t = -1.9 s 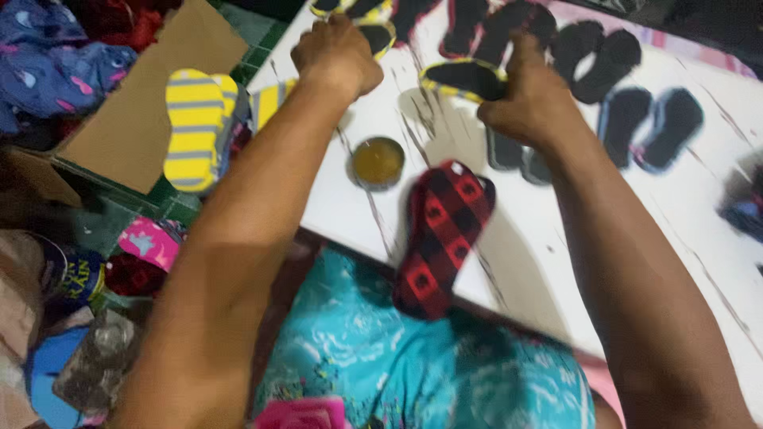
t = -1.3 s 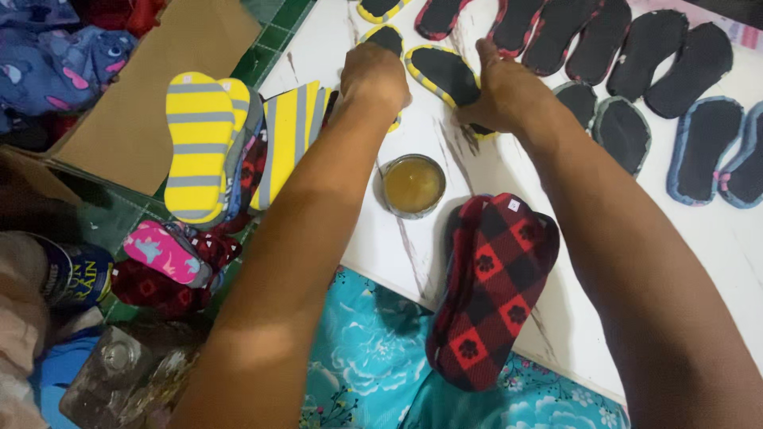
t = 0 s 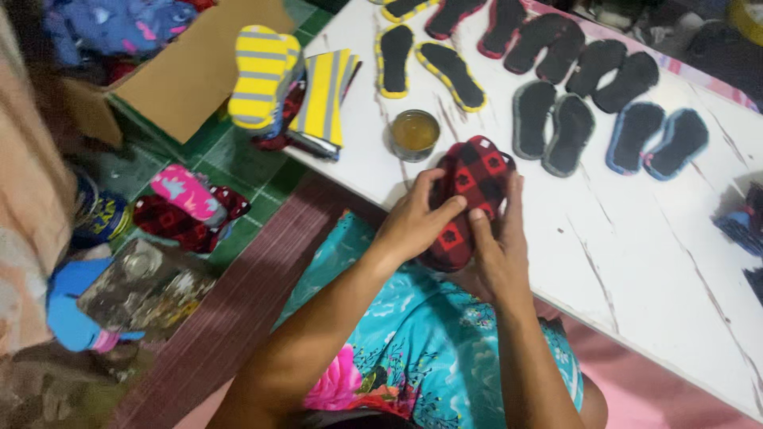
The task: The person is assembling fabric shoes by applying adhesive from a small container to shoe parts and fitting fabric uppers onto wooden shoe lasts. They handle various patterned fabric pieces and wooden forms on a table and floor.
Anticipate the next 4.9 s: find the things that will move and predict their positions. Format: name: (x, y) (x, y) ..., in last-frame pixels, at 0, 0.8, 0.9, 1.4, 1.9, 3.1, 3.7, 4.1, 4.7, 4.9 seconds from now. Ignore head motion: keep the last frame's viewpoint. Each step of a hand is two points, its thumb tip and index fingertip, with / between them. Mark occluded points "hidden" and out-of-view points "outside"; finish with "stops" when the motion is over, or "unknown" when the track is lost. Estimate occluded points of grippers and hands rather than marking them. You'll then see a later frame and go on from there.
stack of red plaid soles: (469, 200) (491, 193) (494, 202) (494, 202) (494, 202) (494, 202) (510, 197) (531, 203) stops
left hand: (461, 201)/(438, 168) (454, 209)/(441, 177) (430, 220)/(423, 206) (253, 311)/(247, 306) (237, 347)/(232, 340) (490, 230)/(479, 188) (513, 218)/(476, 177) (536, 222)/(503, 181) (535, 206)/(543, 172) (531, 208)/(539, 174)
right hand: (474, 210)/(514, 171) (499, 205)/(540, 163) (472, 220)/(499, 172) (272, 314)/(264, 264) (259, 341)/(246, 295) (506, 251)/(544, 209) (513, 232)/(559, 202) (538, 241)/(581, 215) (556, 228)/(594, 190) (549, 223)/(602, 188)

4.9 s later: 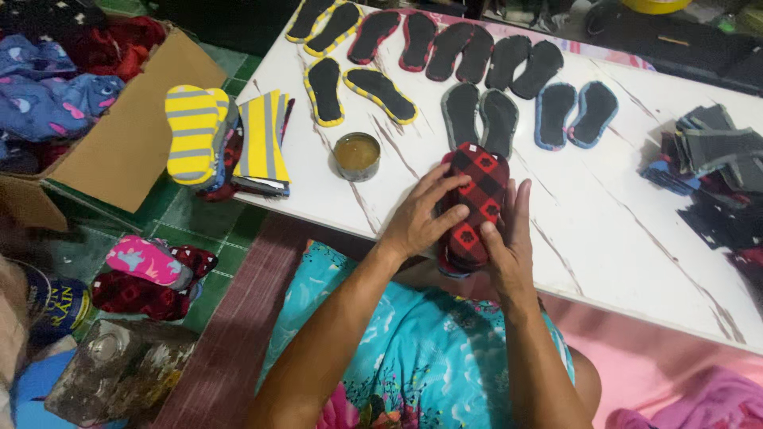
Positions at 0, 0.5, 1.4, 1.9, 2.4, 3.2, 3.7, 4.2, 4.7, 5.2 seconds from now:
right hand: (483, 221)/(521, 178) (486, 222)/(523, 180) (485, 227)/(521, 184) (482, 227)/(516, 183) (493, 230)/(518, 185) (500, 223)/(518, 183) stops

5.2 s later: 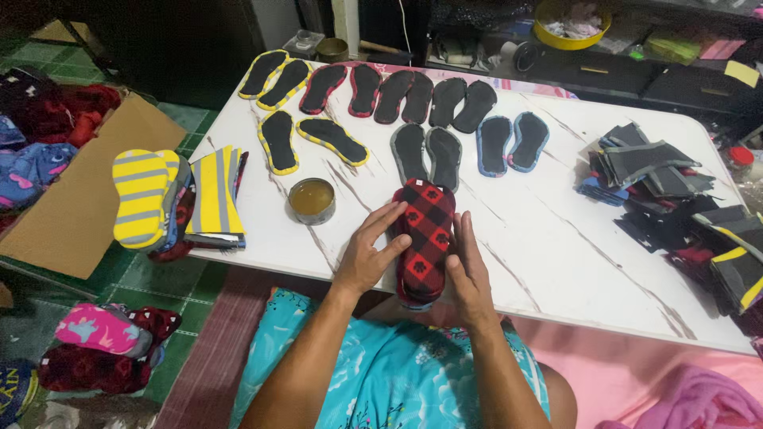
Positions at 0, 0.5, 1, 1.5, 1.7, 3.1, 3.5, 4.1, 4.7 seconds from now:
left hand: (411, 240)/(404, 205) (380, 221)/(376, 237) (380, 219)/(381, 228) (379, 223)/(379, 240) (378, 222)/(378, 218) (387, 229)/(380, 231) (375, 275)/(376, 283) (382, 343)/(381, 343) (319, 361)/(318, 353)
right hand: (451, 256)/(467, 213) (465, 252)/(475, 214) (472, 249)/(476, 215) unknown

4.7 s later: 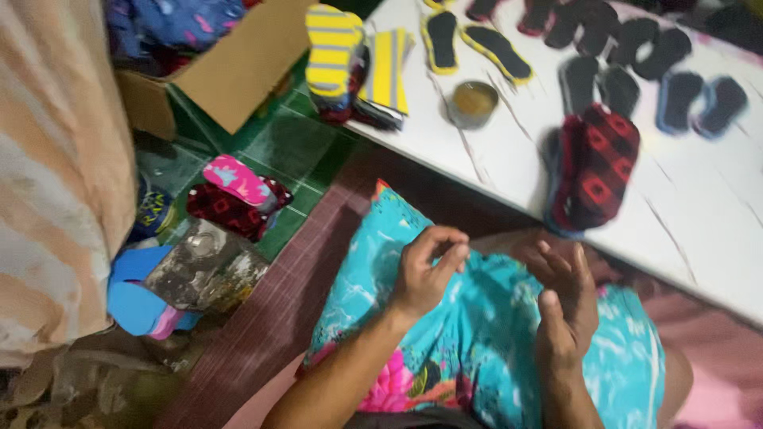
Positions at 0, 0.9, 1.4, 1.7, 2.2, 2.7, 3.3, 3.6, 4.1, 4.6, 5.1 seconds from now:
turquoise floral pillow: (477, 328) (477, 328) (477, 328) (477, 328) (477, 328) (477, 328) (477, 328) (477, 328) (477, 328) (469, 304) (472, 321)
left hand: (463, 249)/(461, 242) (301, 241)/(301, 234) (269, 258)/(272, 251) (281, 254)/(285, 244) (328, 217)/(337, 224) (561, 177)/(543, 146) (579, 184)/(542, 150) (573, 184)/(540, 151) (562, 187)/(541, 159) (466, 189)/(472, 199) (470, 193)/(477, 205)
right hand: (548, 292)/(580, 248) (410, 217)/(415, 161) (371, 237)/(369, 181) (372, 235)/(370, 194) (416, 217)/(429, 157) (628, 205)/(685, 171) (586, 197)/(646, 177) (579, 196)/(640, 182) (656, 316)/(720, 312) (604, 321)/(689, 324) (669, 386)/(724, 393)

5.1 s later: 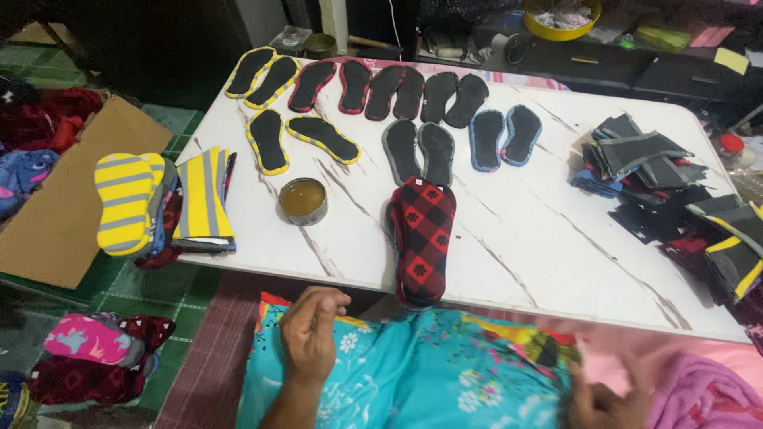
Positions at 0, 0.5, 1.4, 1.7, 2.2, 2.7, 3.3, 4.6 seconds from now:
stack of red plaid soles: (422, 241) (422, 241) (428, 233) (436, 229) (434, 228) (435, 235) stops
turquoise floral pillow: (411, 375) (427, 380) (424, 364) stops
left hand: (328, 294)/(343, 299) (341, 286)/(352, 288) (425, 229)/(399, 191) (431, 228)/(405, 186) (428, 229)/(402, 186) (426, 232)/(406, 191) (426, 234)/(407, 194) (610, 257)/(609, 229)
right hand: (576, 371)/(613, 358) (626, 376)/(682, 370) (446, 227)/(490, 199) (455, 234)/(494, 204) (450, 230)/(490, 200) (450, 238)/(491, 203) (449, 238)/(489, 207) (670, 272)/(731, 257)

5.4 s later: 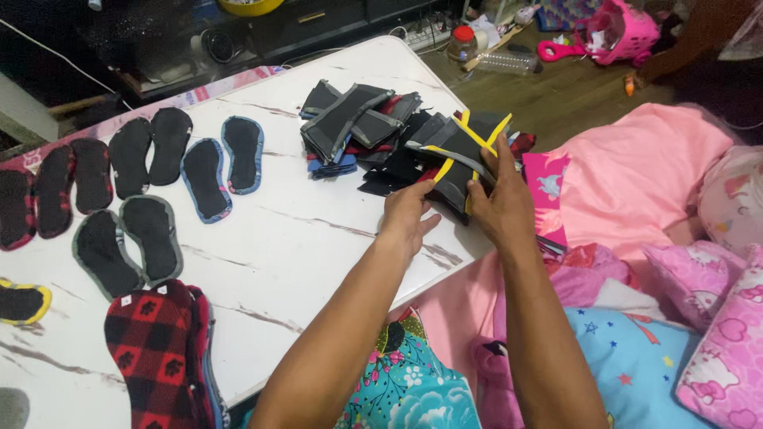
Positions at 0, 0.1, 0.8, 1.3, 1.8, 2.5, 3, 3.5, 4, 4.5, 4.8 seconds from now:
stack of dark fabric uppers with yellow trim: (461, 157) (461, 154) (466, 164) (460, 167) (463, 163) (482, 154) (370, 220) (317, 299) (334, 305) (323, 327) (328, 319)
red fabric upper with black spots: hidden hidden hidden hidden hidden hidden hidden (298, 281) (310, 290) (322, 274) (406, 214)
left hand: (430, 182)/(429, 184) (435, 179)/(435, 181) (449, 186)/(437, 190) (455, 185)/(425, 179) (459, 179)/(433, 160) (462, 163)/(440, 143) (281, 261)/(318, 225) (326, 321)/(317, 296) (350, 337)/(324, 307) (343, 344)/(315, 318) (341, 345)/(315, 317)
right hand: (472, 185)/(505, 132) (474, 186)/(508, 133) (494, 177)/(537, 124) (487, 173)/(530, 126) (499, 166)/(548, 127) (524, 157)/(564, 121) (421, 235)/(451, 183) (356, 289)/(336, 279) (396, 300)/(413, 271) (342, 297)/(350, 229) (428, 239)/(471, 193)

